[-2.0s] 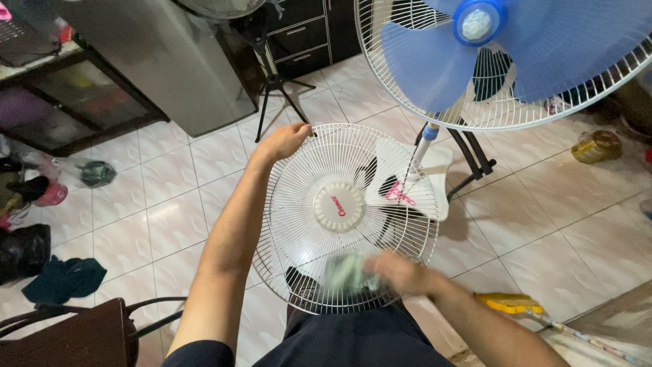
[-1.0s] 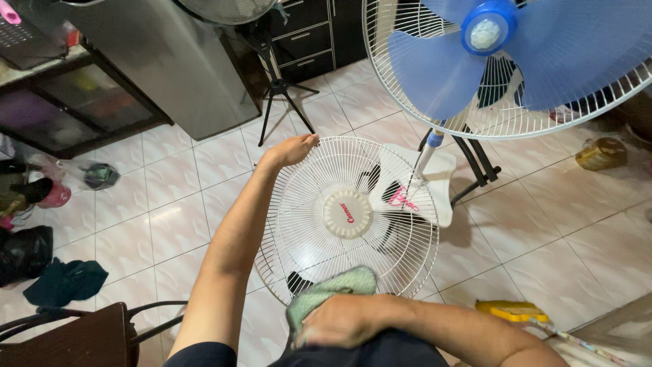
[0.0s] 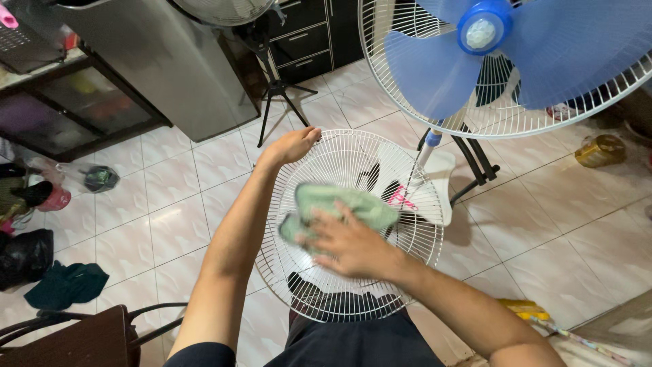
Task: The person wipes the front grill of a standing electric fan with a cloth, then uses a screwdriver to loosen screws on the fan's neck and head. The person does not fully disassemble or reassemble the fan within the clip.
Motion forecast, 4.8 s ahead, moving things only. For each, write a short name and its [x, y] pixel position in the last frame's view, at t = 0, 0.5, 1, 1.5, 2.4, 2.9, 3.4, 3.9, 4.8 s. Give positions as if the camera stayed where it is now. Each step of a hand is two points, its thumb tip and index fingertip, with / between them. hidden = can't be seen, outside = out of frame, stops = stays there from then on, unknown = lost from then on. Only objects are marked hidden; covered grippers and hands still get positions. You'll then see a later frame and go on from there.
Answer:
white wire fan grill: [348, 220] [353, 215] [354, 219] [355, 225] [354, 224] [355, 225] [358, 224] [354, 227] [362, 224]
light green cloth: [336, 211] [337, 183] [339, 200] [333, 183] [269, 191] [350, 202] [329, 185] [312, 147] [305, 224]
left hand: [318, 131]/[317, 133] [323, 118]/[321, 123] [326, 128]/[324, 127] [348, 208]/[336, 172] [266, 187]/[273, 195] [341, 215]/[353, 197] [331, 209]/[339, 188] [306, 142]/[309, 134] [309, 243]/[321, 218]
right hand: [315, 255]/[301, 236] [315, 241]/[314, 216] [353, 118]/[357, 121] [366, 128]/[365, 132] [366, 132]/[366, 134] [360, 132]/[361, 135] [368, 135]/[367, 138] [360, 132]/[359, 134] [371, 133]/[372, 135]

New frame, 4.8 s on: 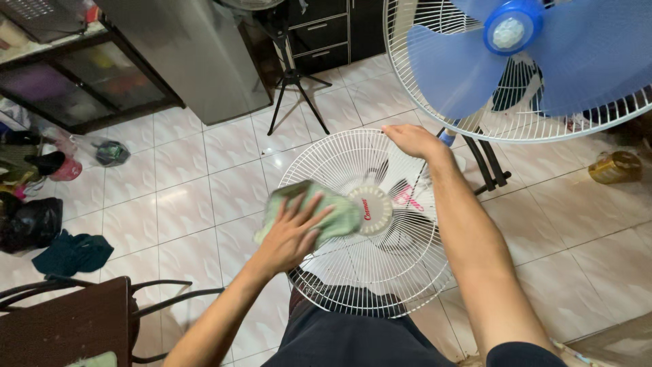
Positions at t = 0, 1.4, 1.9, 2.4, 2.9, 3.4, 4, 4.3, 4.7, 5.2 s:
white wire fan grill: [367, 218] [358, 219] [363, 231] [374, 224] [373, 230] [372, 217] [364, 216] [359, 216] [351, 219] [349, 219]
light green cloth: [311, 213] [389, 269] [355, 210] [330, 195] [335, 192] [318, 174] [322, 182] [289, 174] [353, 226] [299, 163]
left hand: [314, 232]/[328, 209] [395, 315]/[422, 297] [369, 232]/[375, 198] [337, 206]/[330, 172] [384, 212]/[389, 184] [315, 174]/[309, 155] [336, 194]/[352, 176] [300, 134]/[306, 135] [395, 262]/[421, 243] [355, 136]/[358, 126]
right hand: [385, 128]/[385, 130] [377, 134]/[378, 139] [385, 142]/[387, 145] [400, 140]/[399, 145] [403, 144]/[401, 149] [398, 130]/[399, 133] [385, 123]/[384, 124] [376, 123]/[376, 124] [369, 126]/[369, 126] [368, 121]/[366, 123]

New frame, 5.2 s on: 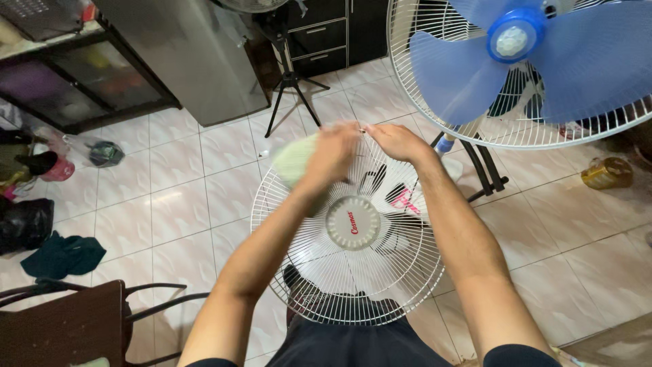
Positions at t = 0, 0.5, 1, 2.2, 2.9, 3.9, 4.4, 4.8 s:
white wire fan grill: [349, 224] [366, 222] [365, 220] [327, 178] [323, 226] [320, 191] [324, 195] [356, 196]
light green cloth: [300, 167] [271, 185] [349, 214] [270, 141] [247, 188] [322, 170] [391, 203] [328, 156]
left hand: [356, 141]/[359, 132] [315, 153]/[318, 132] [381, 229]/[398, 206] [292, 107]/[305, 113] [243, 146]/[264, 153] [322, 171]/[326, 144] [380, 215]/[401, 192] [312, 166]/[336, 151]
right hand: [369, 126]/[367, 128] [397, 126]/[393, 128] [398, 123]/[396, 126] [364, 191]/[364, 195] [381, 209]/[373, 204] [403, 187]/[399, 174] [409, 194]/[406, 179] [436, 201]/[434, 188]

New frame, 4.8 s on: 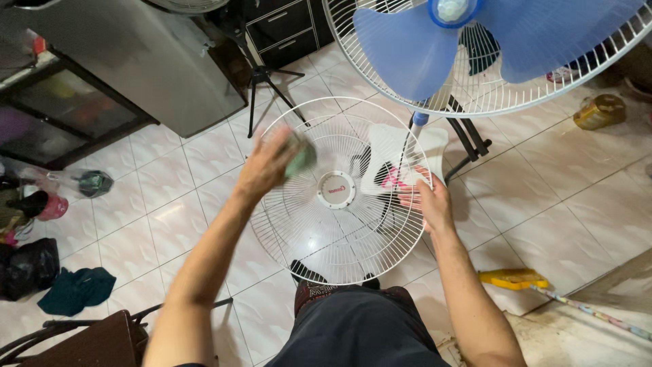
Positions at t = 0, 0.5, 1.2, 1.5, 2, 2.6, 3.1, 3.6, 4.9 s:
white wire fan grill: [337, 190] [330, 187] [317, 172] [326, 169] [309, 183] [290, 201] [292, 209] [294, 170] [303, 176]
light green cloth: [298, 155] [335, 192] [352, 234] [278, 219] [301, 152] [328, 151] [280, 121] [335, 221] [218, 121]
left hand: [285, 168]/[305, 149] [344, 203]/[336, 184] [342, 261]/[361, 239] [257, 222]/[274, 211] [323, 174]/[320, 149] [336, 184]/[336, 151] [297, 141]/[273, 119] [315, 216]/[323, 204] [236, 145]/[226, 125]
right hand: [417, 180]/[414, 167] [403, 177]/[402, 162] [394, 163]/[394, 151] [403, 168]/[402, 157] [386, 178]/[384, 166] [369, 180]/[364, 170] [360, 177]/[357, 168] [377, 155]/[371, 151] [382, 165]/[375, 166]

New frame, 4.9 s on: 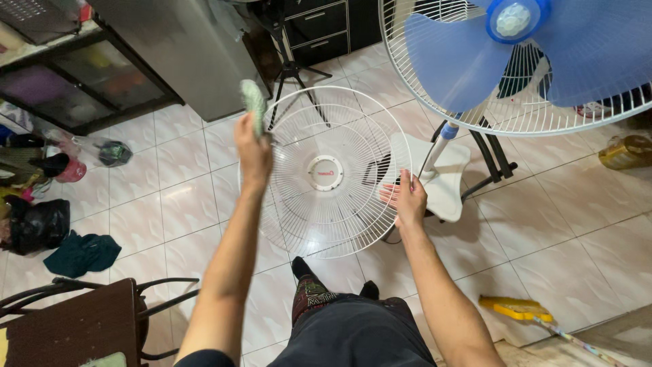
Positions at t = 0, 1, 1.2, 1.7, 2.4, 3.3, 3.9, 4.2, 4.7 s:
white wire fan grill: [325, 172] [344, 177] [335, 169] [341, 178] [337, 181] [310, 213] [298, 210] [309, 191] [341, 184]
light green cloth: [254, 106] [253, 135] [310, 149] [296, 236] [276, 165] [291, 141] [293, 145] [362, 181] [275, 179]
left hand: [267, 133]/[260, 112] [262, 154]/[263, 139] [316, 169]/[322, 146] [299, 224]/[291, 226] [286, 183]/[287, 163] [298, 165]/[303, 146] [309, 157]/[299, 140] [366, 211]/[369, 197] [284, 173]/[283, 170]
right hand: [406, 172]/[398, 173] [424, 175]/[415, 178] [423, 171]/[414, 168] [423, 168]/[416, 169] [415, 177]/[408, 174] [386, 191]/[381, 184] [366, 185]/[362, 182] [379, 175]/[378, 176] [412, 175]/[406, 177]

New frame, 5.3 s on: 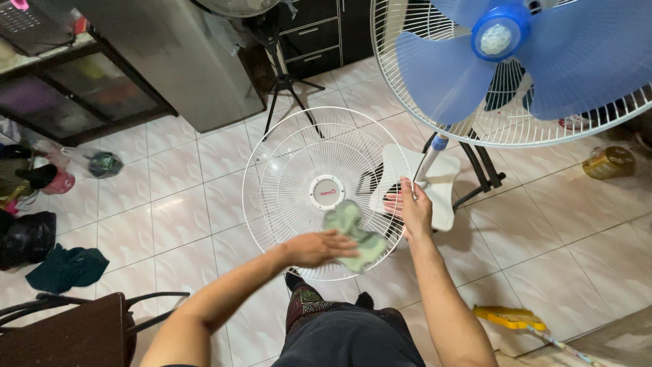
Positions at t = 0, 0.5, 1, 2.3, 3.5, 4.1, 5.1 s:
white wire fan grill: [326, 192] [321, 181] [336, 176] [312, 179] [315, 157] [328, 171] [328, 172]
light green cloth: [354, 236] [311, 162] [322, 199] [334, 154] [380, 173] [253, 183] [303, 178]
left hand: [339, 262]/[357, 248] [326, 186]/[330, 172] [321, 233]/[325, 205] [329, 166]/[331, 145] [382, 199]/[385, 199] [240, 176]/[238, 173] [303, 199]/[324, 176]
right hand: [405, 182]/[400, 181] [400, 179]/[395, 180] [416, 179]/[411, 177] [400, 172]/[394, 166] [407, 162]/[391, 163] [414, 167]/[402, 169] [410, 171]/[406, 167]

